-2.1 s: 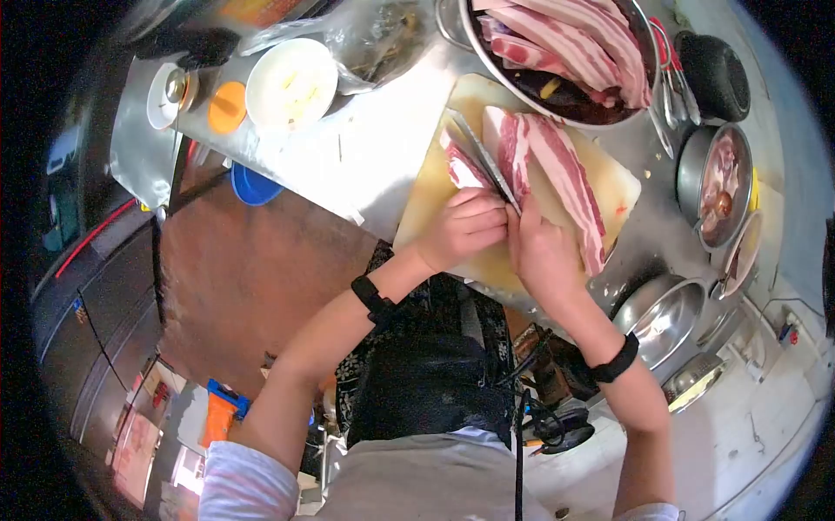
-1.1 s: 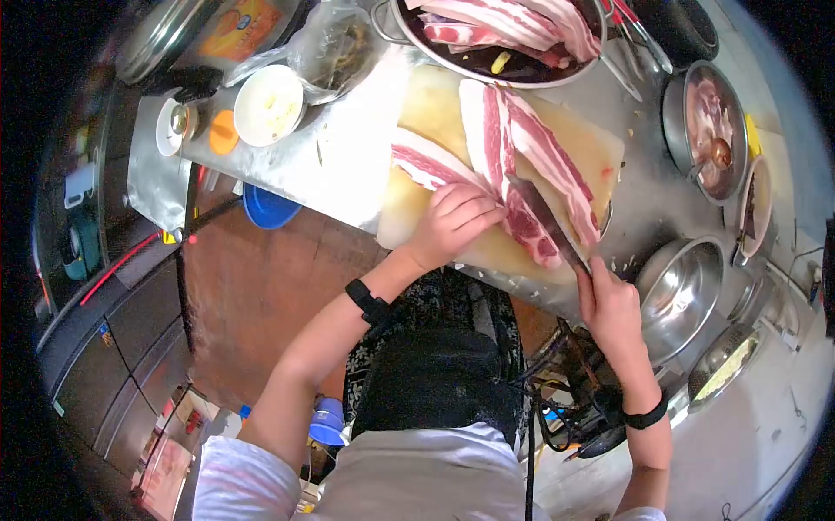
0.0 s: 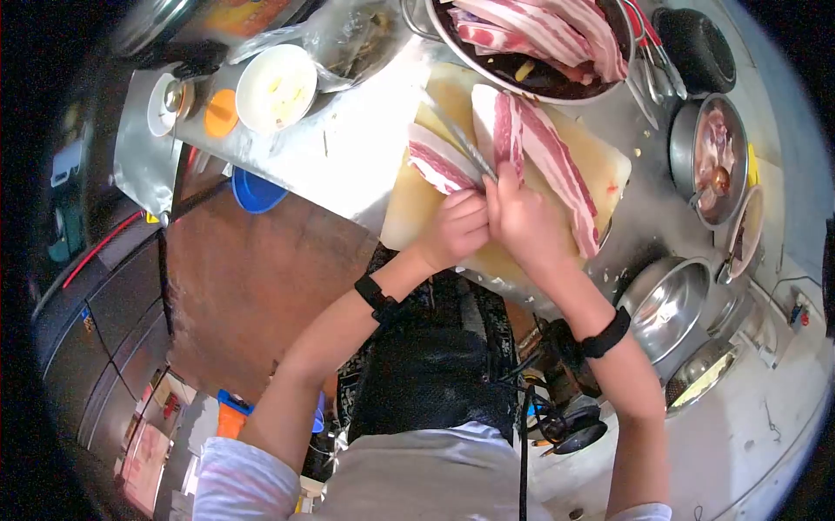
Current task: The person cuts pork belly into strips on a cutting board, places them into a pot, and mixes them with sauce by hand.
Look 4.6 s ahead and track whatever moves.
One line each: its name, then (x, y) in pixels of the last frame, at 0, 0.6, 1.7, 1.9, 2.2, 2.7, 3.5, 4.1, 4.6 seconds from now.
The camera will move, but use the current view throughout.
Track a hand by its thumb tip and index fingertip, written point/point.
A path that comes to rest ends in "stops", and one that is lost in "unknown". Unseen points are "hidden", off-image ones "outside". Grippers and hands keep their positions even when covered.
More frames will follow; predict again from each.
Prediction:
steel cleaver: (458, 133) (538, 184) (504, 199) (481, 157) (488, 118) (563, 218) (563, 263) (505, 184) (522, 142)
pork belly strip: (451, 169) (460, 195) (458, 176) (457, 175) (469, 182) (469, 199) (475, 202) (467, 189) (470, 194)
left hand: (483, 237)/(493, 228) (504, 249)/(518, 236) (503, 243)/(511, 234) (496, 243)/(504, 234) (508, 244)/(519, 238) (511, 247)/(528, 240) (530, 258)/(537, 253) (519, 270)/(529, 259) (525, 267)/(538, 258)
right hand: (486, 186)/(501, 182) (567, 250)/(579, 246) (544, 257)/(550, 247) (514, 213)/(527, 203) (516, 163)/(531, 163) (584, 275)/(595, 260) (582, 309)/(592, 309) (532, 237)/(543, 229) (553, 192)/(564, 188)

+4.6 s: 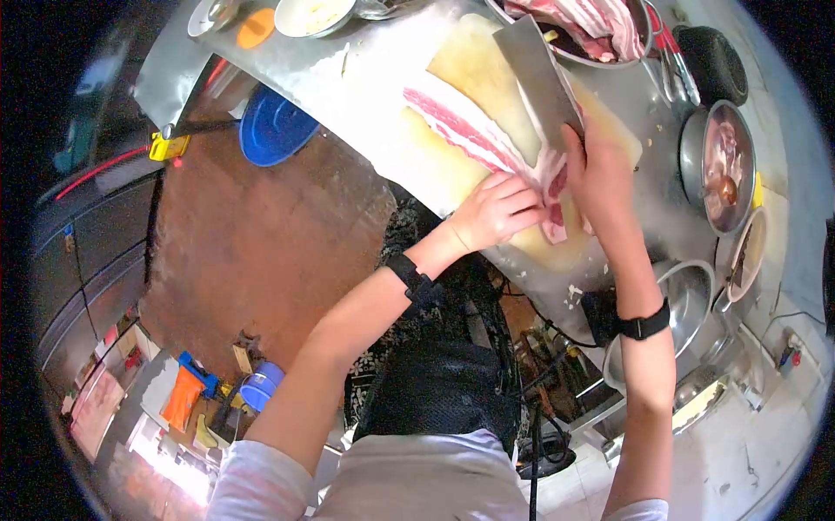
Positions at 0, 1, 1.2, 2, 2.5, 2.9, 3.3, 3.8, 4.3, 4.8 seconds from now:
steel cleaver: (538, 78) (612, 241) (577, 173) (620, 217) (619, 275) (576, 165) (646, 215) (625, 308) (622, 305) (682, 367)
pork belly strip: (478, 134) (484, 145) (477, 142) (477, 146) (482, 155) (472, 151) (483, 160) (490, 168) (497, 173) (502, 184)
left hand: (524, 222)/(540, 214) (533, 229)/(545, 223) (531, 232)/(539, 225) (532, 234)/(547, 228) (536, 233)/(552, 225) (523, 237)/(535, 230) (522, 244)/(539, 237) (534, 249)/(555, 245) (524, 250)/(539, 250) (464, 206)/(521, 180)
right hand: (565, 129)/(576, 134) (580, 278)/(589, 281) (557, 239)/(565, 236) (598, 263)/(608, 263) (582, 308)/(590, 310) (547, 218)/(557, 209) (593, 227)/(599, 220) (573, 303)/(574, 292) (572, 286)/(574, 272) (612, 323)/(612, 321)

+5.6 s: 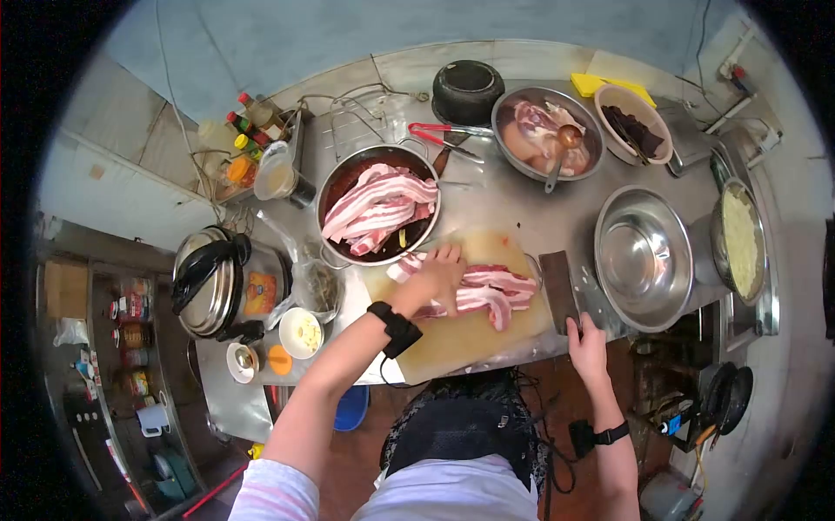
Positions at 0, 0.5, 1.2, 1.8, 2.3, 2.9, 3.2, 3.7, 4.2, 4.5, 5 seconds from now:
steel cleaver: (558, 289) (504, 236) (490, 250) (506, 259) stops
pork belly strip: (467, 298) (450, 328) (393, 215) (384, 230) (384, 230) (384, 230) (388, 256) (386, 332) (386, 353) stops
pork belly strip: (467, 281) (453, 314) (396, 204) (386, 215) (386, 215) (386, 215) (386, 242) (382, 318) (379, 341) stops
pork belly strip: (485, 274) (459, 302) (400, 190) (388, 201) (388, 201) (388, 201) (386, 227) (376, 305) (371, 330) (365, 336) (365, 336)
yellowish cutting board: (459, 310) (459, 310) (459, 310) (458, 303) (498, 286) (495, 303) stops
two-handled steel pot: (378, 204) (378, 204) (378, 204) (378, 204) (378, 204) (388, 211) (383, 235) (377, 307) (375, 326) stops
pile of pork belly strips: (380, 206) (380, 206) (380, 206) (380, 206) (380, 206) (380, 206) (370, 229) (356, 304) (345, 331) (344, 346) (344, 346)
metal ladle: (456, 185) (456, 185) (456, 185) (456, 185) (456, 185) (449, 185) (445, 186) (436, 236) (463, 237) (389, 235) (378, 268)
left hand: (449, 310)/(458, 266) (437, 327)/(444, 301) (419, 248)/(389, 188) (392, 324)/(385, 336) (372, 279)/(371, 281) (358, 274)/(364, 276) (358, 293)/(359, 287) (362, 376)/(363, 368) (356, 394)/(360, 380) (358, 398)/(358, 381) (357, 394)/(351, 383)
right hand: (570, 321)/(578, 325) (528, 278)/(537, 269) (538, 287)/(544, 277) (541, 273)/(546, 269) (560, 251)/(560, 244) (529, 310)/(528, 304) (508, 310)/(508, 303) (475, 316)/(473, 307) (433, 239)/(431, 247) (334, 246)/(346, 254) (329, 328)/(327, 328)

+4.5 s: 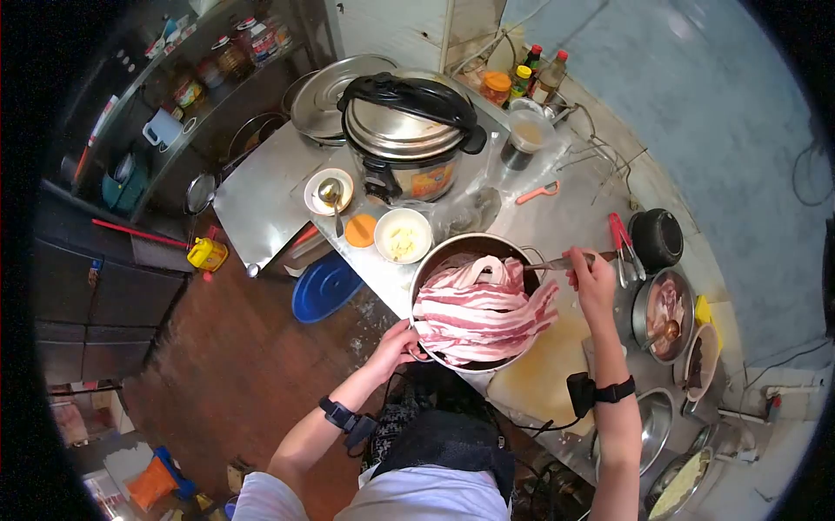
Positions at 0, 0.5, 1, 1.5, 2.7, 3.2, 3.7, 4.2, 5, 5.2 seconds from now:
pile of pork belly strips: (480, 294) (480, 294) (480, 294) (473, 312) (477, 306) (468, 297) (473, 305) (480, 309) (484, 295) (484, 295)
metal ladle: (555, 264) (546, 281) (477, 331) (447, 309) (434, 294) (445, 303) (441, 303) (443, 288) (467, 289) (461, 286)
left hand: (416, 338)/(423, 325) (412, 332)/(410, 317) (458, 355)/(470, 357) (410, 343)/(416, 355) (434, 346)/(405, 349) (432, 339)/(411, 335) (436, 342)/(415, 335) (432, 338)/(415, 332) (421, 300)/(422, 297) (425, 309)/(418, 308)
right hand: (574, 250)/(566, 261) (569, 312)/(565, 309) (453, 411)/(449, 389) (485, 352)/(483, 328) (493, 273)/(503, 248) (452, 246)/(469, 264) (480, 298)/(491, 290) (482, 342)/(490, 325) (476, 331)/(488, 314) (486, 334)/(484, 311)

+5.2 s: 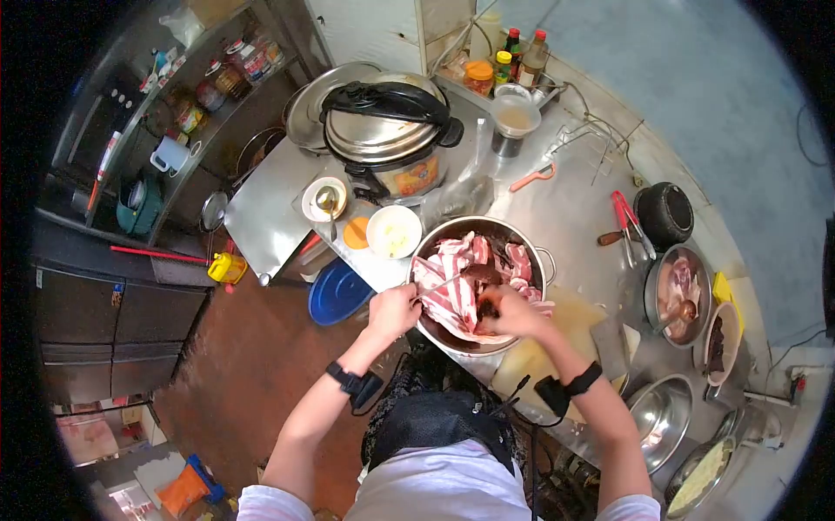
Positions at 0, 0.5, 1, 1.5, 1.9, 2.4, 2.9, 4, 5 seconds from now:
pile of pork belly strips: (475, 287) (467, 293) (475, 299) (478, 304) (473, 303) (473, 295) stops
metal ladle: (457, 279) (443, 283) (436, 281) (422, 276) (425, 272) (422, 272) (426, 268) (434, 279) (435, 275)
left hand: (418, 303)/(412, 303) (438, 341)/(410, 330) (431, 355)/(412, 330) (430, 352)/(417, 310) (431, 348)/(413, 312) (429, 348)/(408, 320) (430, 344)/(409, 319) (434, 343)/(416, 319) (434, 342)/(416, 317)
right hand: (481, 325)/(480, 303) (456, 237)/(472, 268) (478, 266)/(485, 274) (464, 327)/(483, 298) (441, 352)/(462, 315) (445, 339)/(450, 315) (504, 256)/(507, 260) (478, 295)/(485, 280) (495, 239)/(496, 240)

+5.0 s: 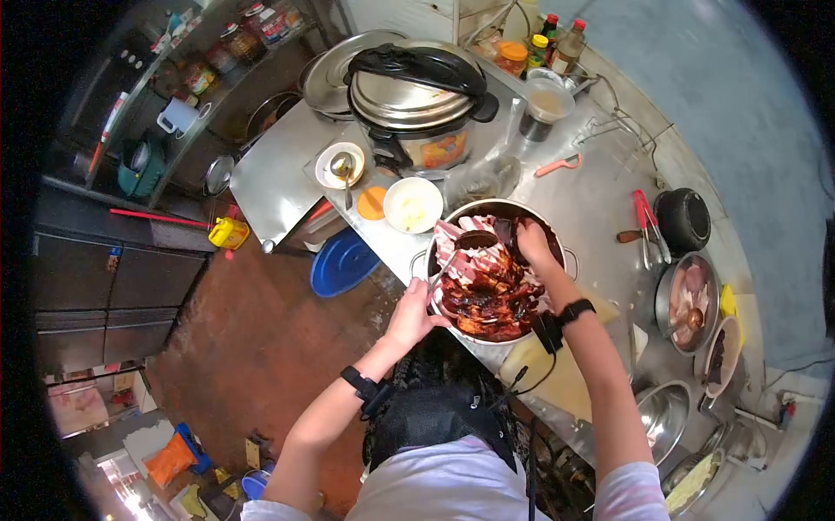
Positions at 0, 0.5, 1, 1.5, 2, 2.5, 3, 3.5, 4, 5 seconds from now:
right hand: (517, 223)/(516, 225) (515, 235)/(502, 231) (465, 279)/(474, 260) (480, 323)/(494, 268) (503, 272)/(506, 248) (520, 312)/(512, 284) (501, 319)/(482, 303) (491, 307)/(485, 282) (478, 243)/(494, 236) (491, 314)/(500, 285)

